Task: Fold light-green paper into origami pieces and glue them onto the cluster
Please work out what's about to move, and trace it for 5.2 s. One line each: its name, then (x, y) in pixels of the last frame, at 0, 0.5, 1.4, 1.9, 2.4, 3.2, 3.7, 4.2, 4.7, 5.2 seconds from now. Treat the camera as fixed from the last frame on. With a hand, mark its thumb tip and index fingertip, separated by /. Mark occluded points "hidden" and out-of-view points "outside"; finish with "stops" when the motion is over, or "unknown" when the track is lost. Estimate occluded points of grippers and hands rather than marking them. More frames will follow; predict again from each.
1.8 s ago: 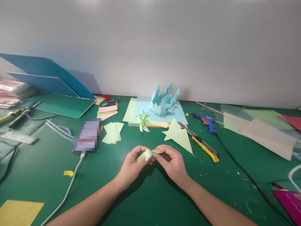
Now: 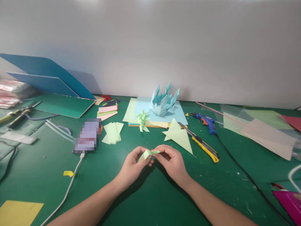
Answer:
left hand: (155, 155)/(150, 156) (154, 159)/(151, 159) (149, 156)/(148, 153) (151, 157)/(149, 154) (151, 152)/(144, 146) (152, 153)/(143, 147) (152, 154)/(143, 146) (81, 126)/(86, 131) (129, 137)/(128, 139) (150, 153)/(146, 151)
right hand: (153, 153)/(152, 155) (154, 153)/(154, 157) (150, 159)/(146, 153) (154, 156)/(152, 158) (154, 155)/(152, 158) (151, 155)/(157, 152) (149, 156)/(157, 157) (153, 150)/(159, 152) (152, 151)/(159, 152) (151, 153)/(153, 153)

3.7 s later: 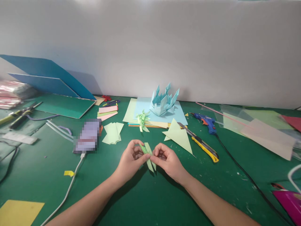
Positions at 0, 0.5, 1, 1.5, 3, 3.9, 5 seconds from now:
small light-green origami piece: (149, 156) (152, 149) (151, 150) (149, 152) (147, 155) (146, 154) (149, 155)
left hand: (152, 154)/(143, 146) (81, 126)/(86, 131) (129, 137)/(128, 139) (150, 153)/(146, 151) (147, 159)/(148, 153) (148, 158)/(148, 152) (150, 158)/(150, 151)
right hand: (149, 156)/(157, 156) (153, 150)/(159, 152) (152, 150)/(159, 152) (151, 153)/(153, 153) (152, 154)/(151, 152) (151, 153)/(149, 156) (154, 155)/(153, 157)

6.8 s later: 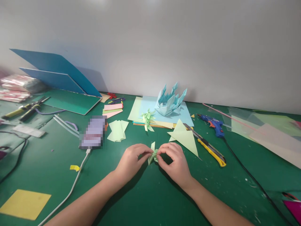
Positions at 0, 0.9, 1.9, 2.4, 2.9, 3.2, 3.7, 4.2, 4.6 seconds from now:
small light-green origami piece: (153, 154) (154, 153) (154, 156) (154, 156) (153, 157) (153, 159) (154, 160) stops
left hand: (150, 153)/(155, 156) (151, 153)/(152, 151) (152, 159)/(153, 156) (146, 160)/(153, 161) (149, 157)/(152, 156) (148, 157)/(150, 157) (151, 158)/(153, 159) stops
right hand: (159, 153)/(158, 157) (160, 153)/(159, 156) (159, 155)/(157, 157) (158, 156)/(157, 158) (158, 156)/(157, 158) (156, 157)/(156, 160) (157, 156)/(157, 161) stops

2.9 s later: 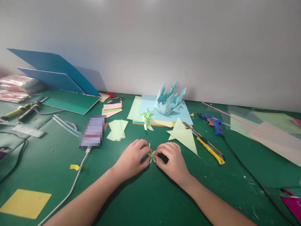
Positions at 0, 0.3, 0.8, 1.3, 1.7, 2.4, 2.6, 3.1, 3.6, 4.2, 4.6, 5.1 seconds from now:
small light-green origami piece: (152, 156) (152, 157) (153, 159) (154, 161) (154, 160) (139, 135) (138, 136) (136, 121) stops
light-green creased paper sheet: (183, 135) (183, 135) (183, 135) (183, 135) (183, 135) (182, 133) (181, 134) (181, 134) (167, 139) (150, 150) (152, 153) (149, 161)
left hand: (148, 156)/(151, 155) (148, 156)/(149, 156) (150, 157)/(152, 158) (150, 159)/(152, 161) (149, 157)/(152, 160) (133, 137)/(134, 139) (134, 137)/(134, 139) (133, 123)/(134, 125) (150, 142)/(149, 135) (152, 151)/(155, 152) (153, 152)/(156, 151) (148, 147)/(151, 149)
right hand: (157, 154)/(156, 157) (156, 155)/(155, 159) (156, 155)/(156, 160) (157, 155)/(156, 162) (159, 155)/(156, 161) (180, 135)/(185, 129) (180, 137)/(190, 126) (184, 137)/(193, 126) (177, 144)/(172, 146) (167, 158)/(161, 166) (165, 159)/(152, 163) (161, 165)/(148, 169)

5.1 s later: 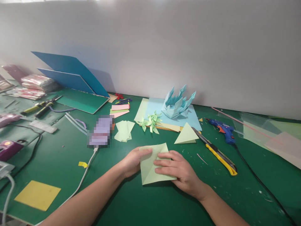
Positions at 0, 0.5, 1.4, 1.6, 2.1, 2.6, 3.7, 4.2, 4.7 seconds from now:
light-green creased paper sheet: (156, 164) (157, 161) (163, 156) (164, 157) (165, 161) (164, 164) (161, 162) (156, 159) (156, 158)
left hand: (155, 149)/(158, 152) (158, 150)/(164, 151) (160, 158)/(159, 153) (162, 158)/(160, 153) (163, 160)/(161, 156) (161, 161)/(159, 160) (157, 157)/(162, 159) (151, 155)/(157, 157) (151, 155)/(157, 158)
right hand: (168, 169)/(155, 172) (163, 164)/(159, 164) (170, 152)/(173, 139) (164, 157)/(166, 159) (163, 159)/(163, 161) (164, 157)/(164, 161) (167, 151)/(169, 155) (165, 155)/(165, 159) (163, 157)/(164, 162)

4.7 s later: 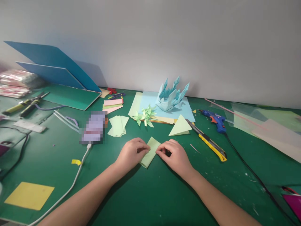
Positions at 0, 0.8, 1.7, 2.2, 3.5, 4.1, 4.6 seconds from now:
light-green creased paper sheet: (150, 152) (150, 151) (151, 145) (152, 146) (152, 145) stops
left hand: (146, 149)/(152, 151) (146, 149)/(151, 152) (151, 155)/(153, 144) (147, 153)/(151, 137) (138, 147)/(145, 153) (143, 149)/(141, 153) (143, 147)/(142, 150)
right hand: (158, 150)/(159, 155) (147, 164)/(151, 171) (160, 144)/(157, 135) (163, 144)/(160, 134) (162, 154)/(154, 155) (156, 152)/(154, 157) (157, 151)/(151, 153)

